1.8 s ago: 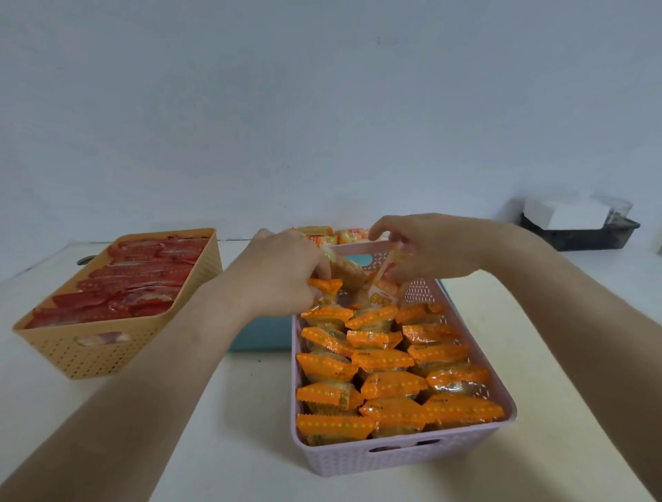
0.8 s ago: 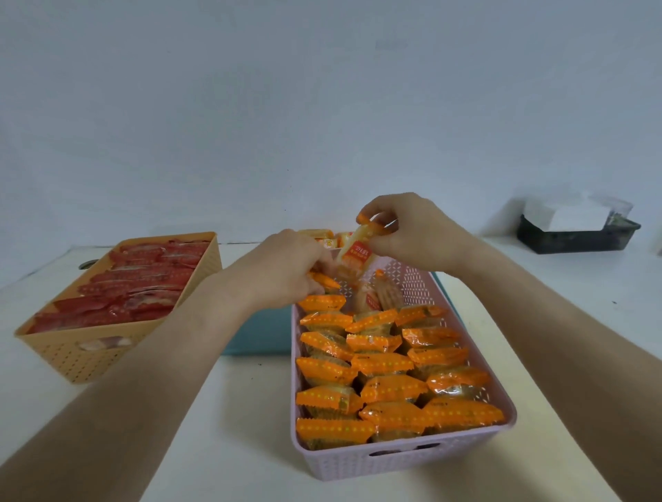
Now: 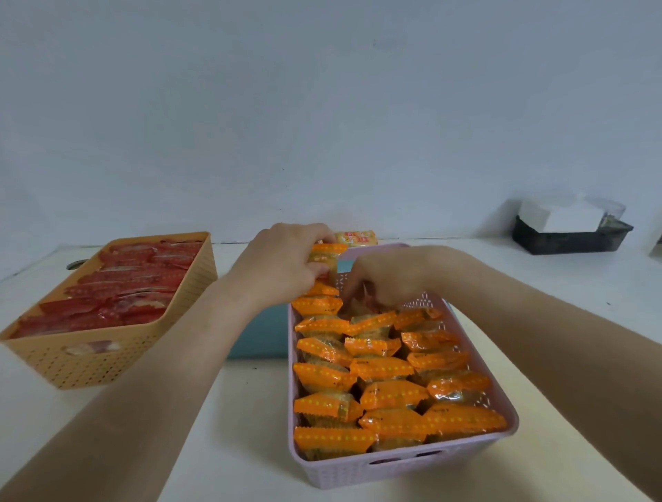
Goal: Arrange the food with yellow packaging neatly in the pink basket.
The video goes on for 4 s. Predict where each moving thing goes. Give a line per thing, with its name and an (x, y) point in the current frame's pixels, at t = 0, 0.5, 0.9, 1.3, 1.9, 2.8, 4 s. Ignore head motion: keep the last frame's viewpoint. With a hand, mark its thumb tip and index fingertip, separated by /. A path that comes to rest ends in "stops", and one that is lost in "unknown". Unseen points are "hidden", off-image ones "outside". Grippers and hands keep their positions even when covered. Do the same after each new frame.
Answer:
yellow snack packet: (327, 259) (320, 258) (336, 248) (360, 277) (365, 290) (355, 282) (362, 288)
yellow snack packet: (360, 300) (358, 287) (354, 299) (367, 307) stops
yellow snack packet: hidden hidden hidden hidden hidden (385, 281) (408, 301)
left hand: (330, 262)/(337, 236) (327, 260)/(333, 236) (343, 250)/(346, 226) (369, 274)/(376, 264) (386, 304)/(373, 299) (381, 302)/(375, 257) (312, 237)/(297, 225)
right hand: (375, 291)/(337, 315) (360, 293)/(349, 271) (366, 307)/(364, 297) (379, 302)/(379, 297) (381, 286)/(380, 281) (381, 301)/(363, 254) (371, 242)/(387, 224)

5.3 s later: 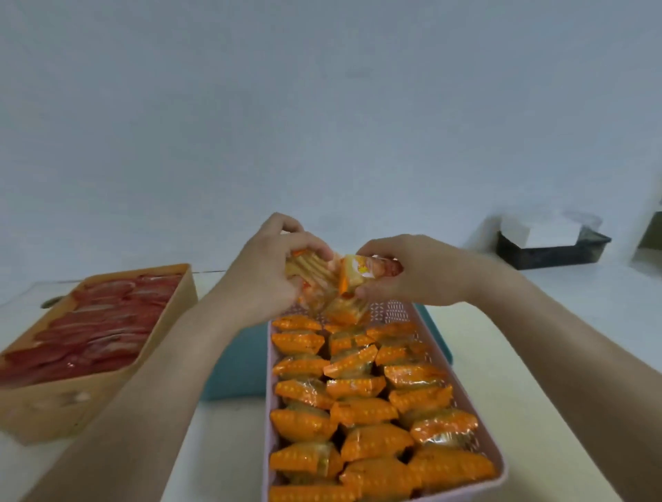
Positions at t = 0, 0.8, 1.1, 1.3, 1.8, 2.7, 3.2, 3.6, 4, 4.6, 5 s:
yellow snack packet: (367, 271) (382, 273) (389, 267) (385, 268) (385, 316) stops
yellow snack packet: (310, 267) (350, 286) (325, 264) (320, 260) (344, 269) (373, 280) (359, 293) (354, 291) (359, 294) (344, 301) (343, 311)
yellow snack packet: (313, 293) (359, 305) (336, 295) (333, 291) (343, 298) (344, 303) (315, 304) (316, 307) (321, 294) (311, 301) (296, 297)
left hand: (300, 281)/(335, 260) (360, 322)/(367, 258) (329, 283)/(341, 241) (326, 278)/(334, 227) (334, 288)/(367, 244) (368, 283)/(355, 283) (325, 285)/(323, 269) (308, 296)/(312, 291) (320, 297)/(339, 260) (323, 304)/(332, 290) (319, 292)/(326, 282)
right hand: (349, 289)/(352, 272) (380, 266)/(404, 262) (371, 276)/(382, 274) (373, 273)/(394, 281) (359, 295)/(369, 248) (356, 293)/(373, 279) (342, 301)/(342, 273) (343, 295)/(341, 273) (346, 302)/(345, 276) (350, 289)/(330, 281) (348, 275)/(341, 263)

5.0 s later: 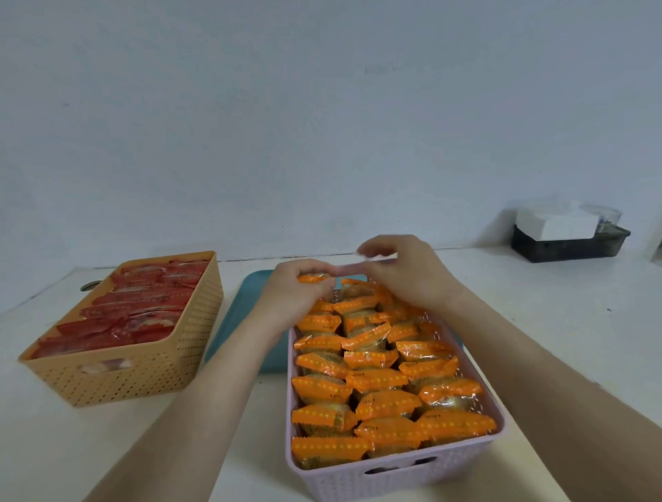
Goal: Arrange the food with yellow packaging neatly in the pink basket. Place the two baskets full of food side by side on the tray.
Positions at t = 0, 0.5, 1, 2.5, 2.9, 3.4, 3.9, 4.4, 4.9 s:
pink perforated basket: (387, 389) (387, 389) (387, 389) (387, 389) (387, 389) (381, 364) (387, 286) (396, 293) (396, 293)
yellow snack packet: (314, 281) (320, 281) (302, 276) hidden (316, 296) hidden hidden hidden hidden
left hand: (336, 276)/(343, 267) (334, 264)/(333, 267) (322, 268)/(326, 267) (366, 320)/(363, 276) (326, 316)/(318, 292) (310, 335)/(338, 327) (332, 264)/(355, 267) (318, 264)/(333, 262) (45, 295)/(78, 280)
right hand: (363, 260)/(357, 249) (360, 257)/(358, 253) (319, 294)/(313, 299) (369, 279)/(370, 250) (426, 315)/(432, 305) (446, 310)/(426, 333) (440, 257)/(431, 273) (431, 242)/(432, 238) (179, 308)/(181, 317)

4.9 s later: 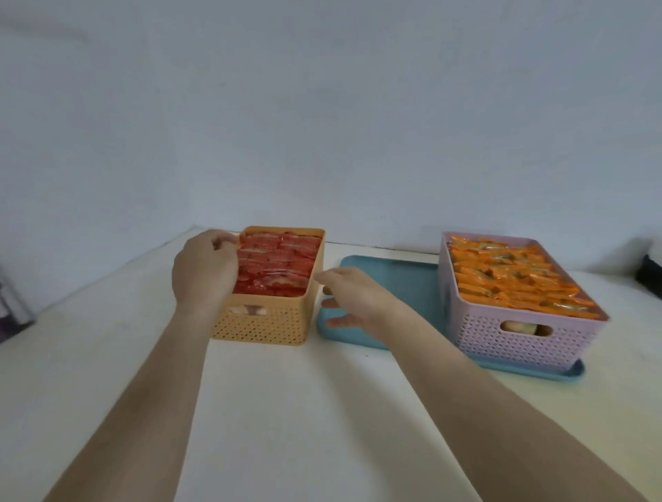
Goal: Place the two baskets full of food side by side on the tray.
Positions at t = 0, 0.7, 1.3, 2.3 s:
orange basket of red packets: (271, 285) (333, 245) (388, 283) (390, 283)
left hand: (218, 242)/(237, 234) (271, 239)/(285, 245) (321, 268)/(334, 280) (326, 275)/(352, 268)
right hand: (316, 272)/(312, 281) (378, 244)/(361, 234) (468, 269)/(447, 251) (594, 303)/(560, 310)

